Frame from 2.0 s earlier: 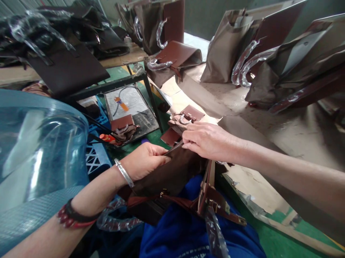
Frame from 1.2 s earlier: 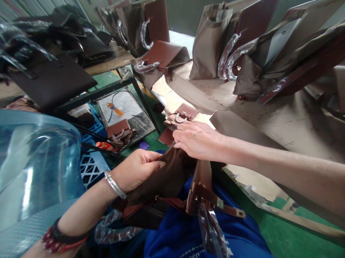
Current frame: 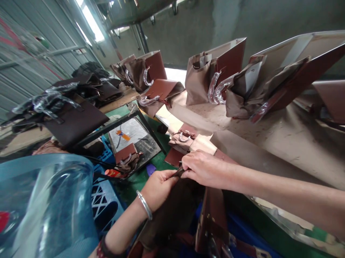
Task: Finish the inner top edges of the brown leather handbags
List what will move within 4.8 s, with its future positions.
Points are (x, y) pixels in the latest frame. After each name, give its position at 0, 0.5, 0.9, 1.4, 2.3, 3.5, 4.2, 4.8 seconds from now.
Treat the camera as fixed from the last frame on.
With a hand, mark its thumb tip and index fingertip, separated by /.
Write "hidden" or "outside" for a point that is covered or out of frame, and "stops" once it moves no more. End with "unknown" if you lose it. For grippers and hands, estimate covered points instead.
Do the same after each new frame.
brown leather handbag with taupe lining: (181, 219) (178, 222) (178, 220) (185, 223) (195, 229) (188, 225) (189, 226) (192, 220)
left hand: (180, 179)/(189, 174) (181, 181)/(190, 171) (185, 176)/(190, 179) (167, 187)/(173, 194) (175, 183)/(178, 185) (174, 184)/(179, 176) (175, 184)/(179, 178) (181, 174)/(181, 178)
right hand: (182, 174)/(187, 172) (182, 169)/(188, 169) (183, 174)/(187, 168) (228, 221)/(245, 230) (181, 177)/(178, 173) (180, 172)/(180, 172) (181, 171)/(182, 170) (181, 169)/(182, 171)

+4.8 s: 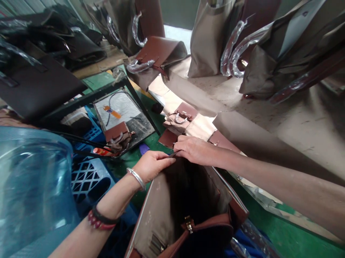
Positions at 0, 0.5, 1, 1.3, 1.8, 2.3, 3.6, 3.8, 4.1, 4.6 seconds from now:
brown leather handbag with taupe lining: (186, 209) (190, 212) (194, 209) (193, 209) (199, 195) (198, 190) (204, 204) (205, 204) (208, 218) (199, 223)
left hand: (177, 160)/(175, 163) (174, 160)/(175, 161) (175, 158)/(178, 156) (175, 158)/(179, 156) (176, 157)/(181, 157) (175, 160)/(180, 161) (180, 159)/(180, 163) (189, 170)/(186, 163) (188, 166)/(180, 177) (179, 170)/(171, 180)
right hand: (177, 153)/(178, 156) (183, 158)/(181, 154) (180, 157)/(188, 156) (177, 159)/(180, 157) (194, 158)/(191, 154) (185, 160)/(184, 153) (199, 144)/(190, 155) (197, 153)/(193, 157) (193, 159)/(198, 163) (206, 144)/(204, 161)

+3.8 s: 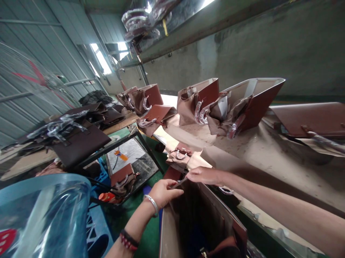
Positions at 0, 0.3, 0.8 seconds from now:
brown leather handbag with taupe lining: (198, 224) (201, 233) (190, 230)
left hand: (183, 193)/(182, 190) (181, 189)/(177, 199) (174, 190)/(170, 200)
right hand: (186, 178)/(186, 184) (185, 184)/(189, 188) (186, 169)/(189, 181)

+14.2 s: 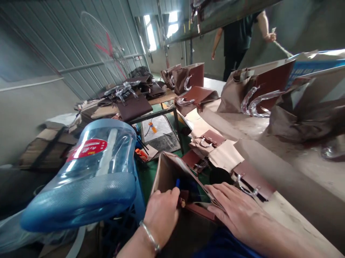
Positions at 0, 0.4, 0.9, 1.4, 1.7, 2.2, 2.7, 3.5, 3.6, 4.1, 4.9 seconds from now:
brown leather handbag with taupe lining: (183, 204) (194, 191) (190, 197) (187, 201) (199, 193) (216, 184) (217, 183) (211, 185) (211, 185) (208, 185) (206, 186)
left hand: (173, 200)/(178, 195) (183, 208)/(187, 202) unknown
right hand: (210, 205)/(204, 190) (217, 179)/(213, 173) unknown

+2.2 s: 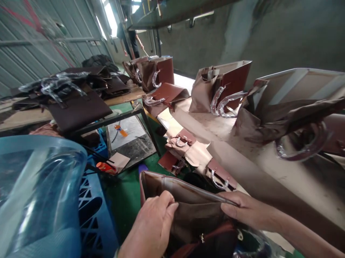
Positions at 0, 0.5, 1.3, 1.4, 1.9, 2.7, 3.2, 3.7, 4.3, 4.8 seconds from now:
brown leather handbag with taupe lining: (191, 219) (192, 214) (185, 216) (186, 217) (182, 217) (181, 217) (181, 216) (178, 215) (178, 221) (172, 227)
left hand: (173, 205)/(174, 213) (178, 193)/(178, 203) (176, 187)/(176, 194) (176, 187)/(175, 195) (176, 187)/(176, 193) (177, 186)/(175, 192) (176, 185)/(169, 192) (174, 184)/(167, 191) (172, 188)/(168, 193) (153, 194)/(153, 197)
right hand: (221, 205)/(214, 211) (210, 218)/(214, 210) (202, 211)/(211, 218) (201, 210)/(209, 218) (199, 208)/(206, 217) (199, 210)/(205, 218) (201, 215)/(206, 215) (203, 202)/(207, 210) (176, 196)/(187, 200) (175, 199)/(188, 205)

